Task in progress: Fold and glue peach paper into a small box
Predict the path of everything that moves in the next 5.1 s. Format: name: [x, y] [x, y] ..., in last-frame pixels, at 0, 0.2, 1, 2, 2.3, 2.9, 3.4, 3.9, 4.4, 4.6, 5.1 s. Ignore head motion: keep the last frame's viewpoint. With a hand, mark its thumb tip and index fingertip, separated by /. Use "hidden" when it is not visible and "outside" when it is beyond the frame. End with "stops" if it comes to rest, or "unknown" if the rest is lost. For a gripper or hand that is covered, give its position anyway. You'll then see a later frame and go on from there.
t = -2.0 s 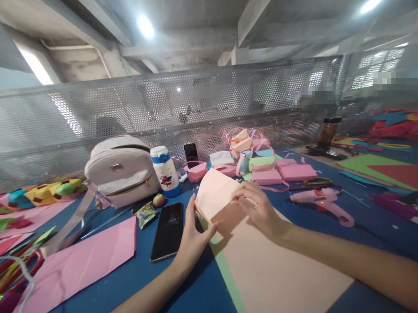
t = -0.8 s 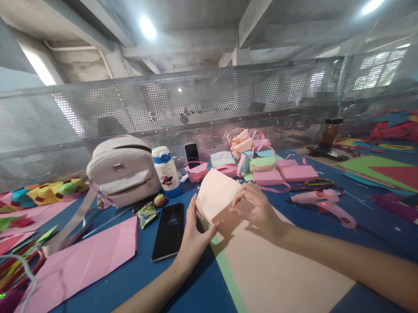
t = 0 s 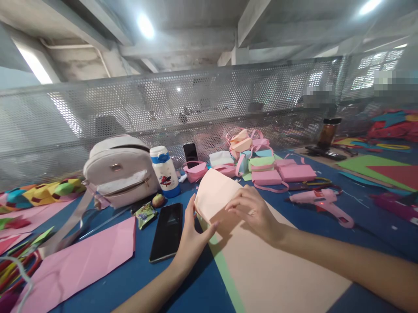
left hand: [216, 218]/[195, 195] [216, 219]/[195, 195] [215, 217]/[196, 195] [215, 217]/[196, 195] [214, 217]/[195, 195] [214, 220]/[197, 195] [213, 219]/[218, 221] [216, 221]/[221, 221] [212, 221]/[214, 226] [208, 219]/[210, 223] [214, 219]/[217, 216]
right hand: [229, 208]/[227, 212] [228, 208]/[230, 213] [229, 207]/[224, 212] [226, 214]/[228, 218] [227, 212]/[224, 216] [224, 215]/[225, 217] [221, 223]/[219, 224] [222, 223]/[219, 224] [218, 225]/[213, 223] [219, 223]/[214, 221] [221, 216]/[218, 223]

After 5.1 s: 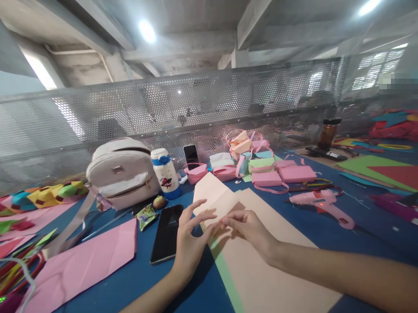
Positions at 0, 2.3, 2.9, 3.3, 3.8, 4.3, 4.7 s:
folded peach paper box: [216, 203] [222, 209] [242, 190] [236, 189] [218, 204] [218, 207] [219, 210]
right hand: [220, 218]/[217, 224] [233, 197]/[226, 202] [250, 186]/[244, 185] [255, 199]/[246, 179] [233, 192]/[225, 186] unknown

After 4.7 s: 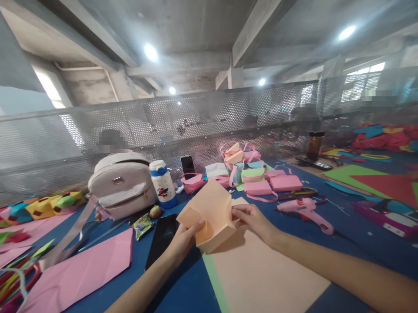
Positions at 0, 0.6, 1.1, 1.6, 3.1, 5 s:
folded peach paper box: [210, 217] [211, 224] [219, 261] [241, 264] [213, 259] [213, 220]
left hand: [206, 217]/[206, 210] [206, 219]/[206, 214] [222, 236]/[213, 248] [240, 239]/[242, 240] [230, 297]/[235, 281] unknown
right hand: [230, 210]/[226, 216] [227, 219]/[227, 220] [223, 231]/[213, 223] [239, 240]/[229, 232] [236, 255]/[230, 255] [221, 229]/[227, 204]

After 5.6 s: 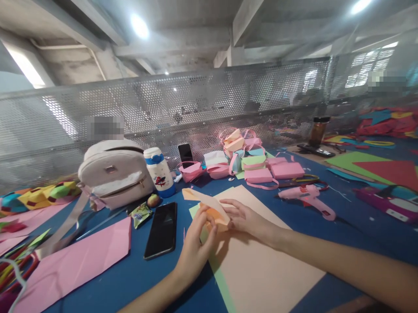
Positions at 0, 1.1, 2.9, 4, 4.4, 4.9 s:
folded peach paper box: [210, 211] [219, 208] [219, 224] [222, 244] [226, 219] [229, 217]
left hand: [214, 224]/[217, 227] [204, 221]/[208, 215] [214, 216]/[214, 228] [220, 219]/[222, 219] [213, 214]/[217, 209] [224, 249]/[221, 251]
right hand: [227, 223]/[219, 203] [225, 213]/[222, 216] [226, 215]/[224, 217] [222, 238]/[217, 225] [224, 219]/[218, 213] [221, 219]/[220, 222]

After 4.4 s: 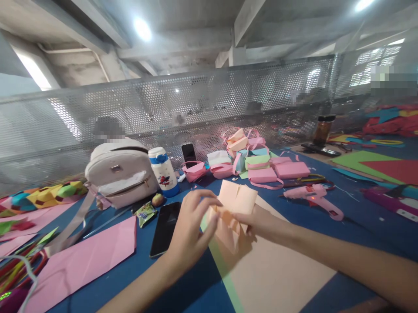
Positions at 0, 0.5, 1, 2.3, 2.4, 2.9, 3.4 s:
folded peach paper box: [232, 217] [234, 216] [232, 216] [226, 211] [225, 211] [228, 213] [227, 214]
left hand: [220, 213]/[223, 207] [230, 248]/[227, 250] [229, 251]/[222, 252] [228, 231]/[222, 243] [224, 231]/[219, 242] [224, 222]/[229, 221] [224, 224]/[229, 201]
right hand: [229, 217]/[223, 212] [226, 218]/[225, 221] [228, 219]/[229, 226] [229, 226]/[227, 218] [233, 223]/[232, 218] [232, 217]/[231, 221] [231, 218]/[232, 222]

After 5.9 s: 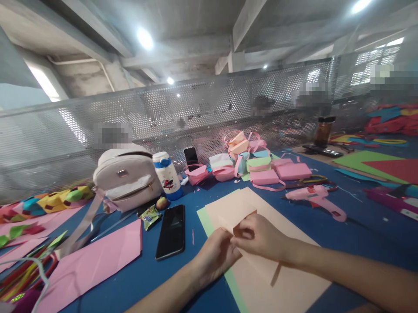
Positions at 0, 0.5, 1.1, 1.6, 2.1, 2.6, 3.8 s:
folded peach paper box: [251, 248] [244, 232] [241, 232] [245, 233] [244, 233] [251, 236] [233, 222]
left hand: [241, 234]/[251, 229] [241, 233]/[247, 221] [235, 239]/[232, 214] [233, 237]/[235, 214] [232, 235]/[234, 212] [225, 227]/[231, 210] [228, 228]/[232, 212]
right hand: [232, 241]/[247, 244] [230, 226]/[223, 229] [233, 239]/[228, 238] [235, 247]/[228, 235] [236, 246]/[228, 235] [236, 218]/[231, 231] [240, 223]/[237, 228]

